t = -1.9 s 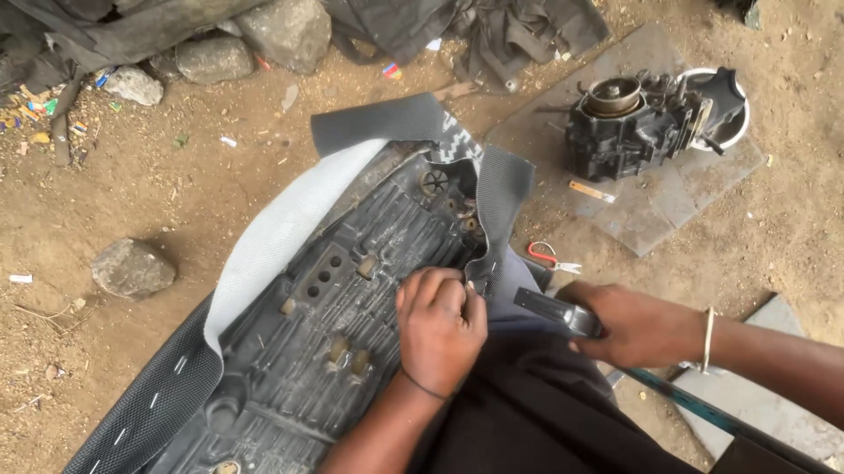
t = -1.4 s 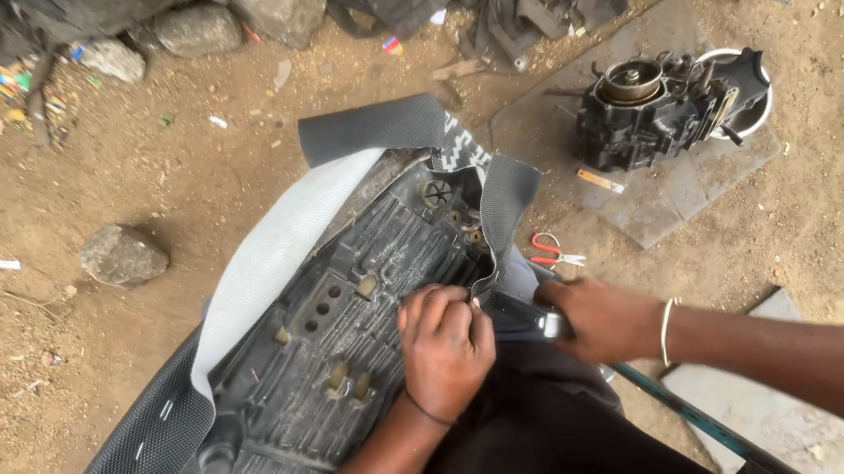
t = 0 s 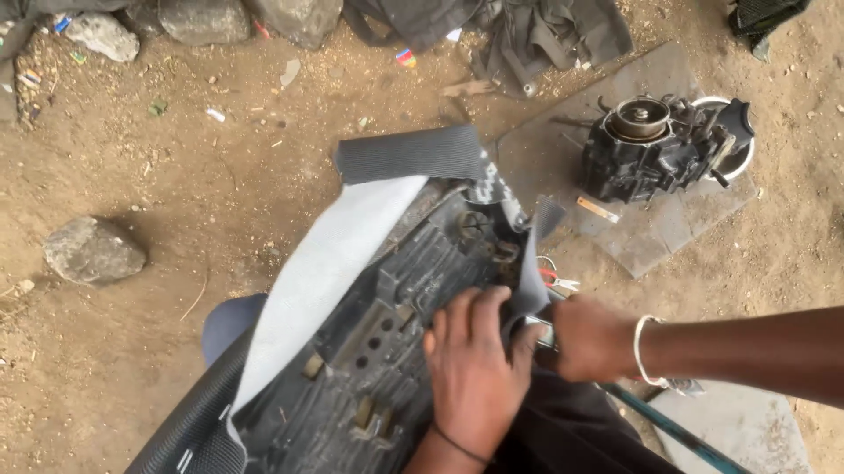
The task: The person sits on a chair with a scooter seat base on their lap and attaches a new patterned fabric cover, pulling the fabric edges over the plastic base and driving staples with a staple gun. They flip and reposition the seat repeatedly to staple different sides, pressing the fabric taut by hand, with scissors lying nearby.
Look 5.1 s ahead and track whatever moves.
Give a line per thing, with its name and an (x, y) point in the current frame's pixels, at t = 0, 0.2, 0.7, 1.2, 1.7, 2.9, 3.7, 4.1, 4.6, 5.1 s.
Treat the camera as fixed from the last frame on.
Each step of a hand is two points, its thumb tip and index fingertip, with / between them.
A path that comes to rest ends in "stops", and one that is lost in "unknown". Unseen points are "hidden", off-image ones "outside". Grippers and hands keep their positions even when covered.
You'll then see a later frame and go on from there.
scooter seat with patterned fabric cover: (363, 355) (364, 364) (372, 372) (354, 368) (352, 360) (344, 406) (305, 411) (327, 406) (311, 400) (327, 406)
metal staple gun with red handle: (541, 333) (545, 328) (629, 374) (550, 339) (531, 337) (577, 371) (590, 392) (586, 363) (557, 347) (555, 325)
left hand: (543, 325)/(502, 285) (547, 325)/(498, 274) (523, 332)/(491, 330) (504, 300)/(492, 300) (504, 295)/(494, 305) (527, 344)/(495, 233) (520, 324)/(484, 311) (524, 314)/(489, 318) (553, 309)/(502, 314) (571, 310)/(514, 303)
right hand: (541, 362)/(561, 336) (540, 353)/(552, 323) (640, 426)/(605, 351) (565, 379)/(564, 340) (533, 365)/(559, 339) (588, 412)/(573, 354) (608, 435)/(573, 359) (587, 410)/(590, 373) (551, 386)/(586, 349) (553, 372)/(578, 325)

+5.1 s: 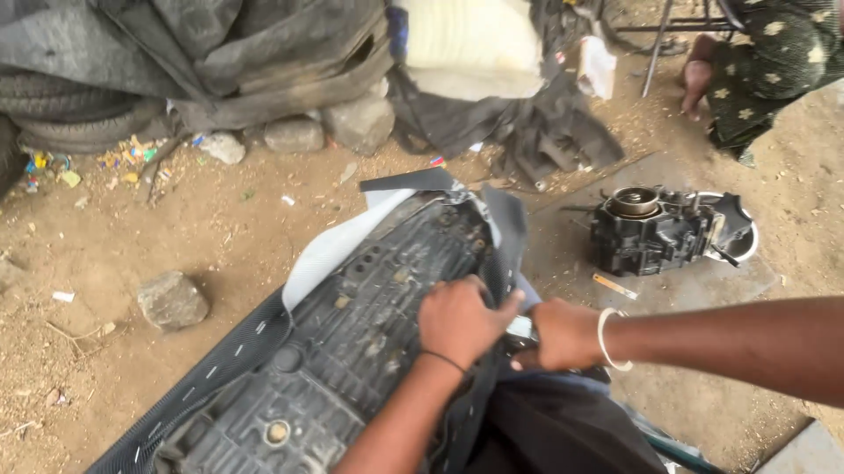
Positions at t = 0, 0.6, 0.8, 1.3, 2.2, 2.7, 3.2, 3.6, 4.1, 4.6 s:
scooter seat with patterned fabric cover: (330, 362) (318, 361) (307, 360) (317, 366) (312, 368) (307, 377) (322, 379) (330, 361) (395, 304) (378, 288)
metal staple gun with red handle: (522, 332) (545, 387) (524, 383) (521, 387) (563, 392) (512, 390) (515, 385) (577, 430) (531, 422) (548, 378)
left hand: (522, 301)/(484, 303) (511, 312)/(476, 311) (528, 322)/(476, 312) (506, 333)/(487, 313) (506, 292)/(478, 290) (523, 306)/(484, 298) (519, 308)/(495, 299) (513, 307)/(485, 310) (534, 316)/(520, 257) (546, 241)/(529, 219)
right hand: (518, 368)/(545, 338) (556, 423)/(528, 374) (532, 412)/(530, 381) (501, 401)/(505, 388) (592, 438)/(543, 368) (510, 405)/(522, 397) (497, 400)/(493, 367) (615, 457)/(549, 391) (566, 455)/(512, 392) (562, 416)/(547, 409)

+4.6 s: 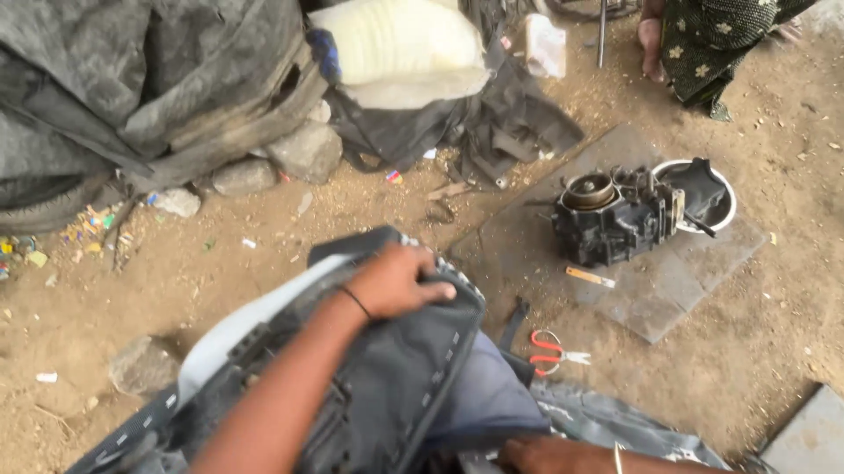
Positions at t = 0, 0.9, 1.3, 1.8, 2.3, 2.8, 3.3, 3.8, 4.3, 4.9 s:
scooter seat with patterned fabric cover: (277, 395) (314, 339) (334, 317) (305, 365) (266, 401) (256, 395) (239, 416) (246, 415) (239, 437) (243, 416)
metal staple gun with red handle: (481, 445) (506, 361) (500, 371) (520, 355) (543, 407) (502, 369) (505, 374) (542, 444) (545, 415) (511, 369)
left hand: (454, 299)/(438, 275) (454, 324)/(437, 330) (452, 316)/(431, 333) (473, 347)/(468, 317) (466, 332)/(466, 323) (488, 346)/(472, 314) (495, 359)/(476, 307) (474, 360)/(467, 325) (452, 385)/(457, 370) (455, 391)/(492, 341)
right hand: (520, 465)/(508, 455) (524, 384)/(535, 383) (503, 386)/(522, 378) (525, 397)/(523, 372) (552, 451)/(524, 387) (484, 399)/(503, 371) (491, 401)/(511, 368) outside/(516, 411) (575, 460)/(525, 396) (517, 403)/(526, 387)

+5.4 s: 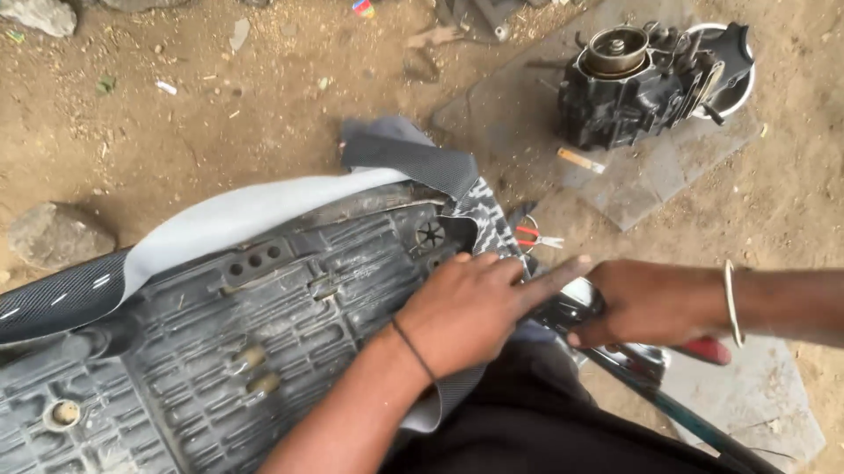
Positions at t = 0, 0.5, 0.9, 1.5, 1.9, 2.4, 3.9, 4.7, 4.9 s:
scooter seat with patterned fabric cover: (224, 355) (238, 355) (223, 371) (288, 390) (297, 402) (280, 399) (238, 370) (250, 378) (247, 379)
metal staple gun with red handle: (575, 303) (553, 286) (565, 275) (560, 395) (580, 409) (566, 401) (526, 289) (602, 389) (519, 406)
left hand: (501, 312)/(578, 260) (532, 312)/(556, 265) (506, 313)/(545, 236) (526, 388)/(514, 360) (595, 437)/(560, 418) (497, 300)/(517, 264) (543, 288)/(481, 232) (503, 289)/(481, 238) (505, 292)/(480, 236)
right hand: (569, 347)/(595, 335) (540, 329)/(563, 312) (563, 332)/(558, 297) (601, 424)/(531, 359) (597, 426)/(546, 369) (608, 436)/(534, 369) (546, 305)/(501, 274) (612, 435)/(568, 347) (554, 448)/(496, 397)

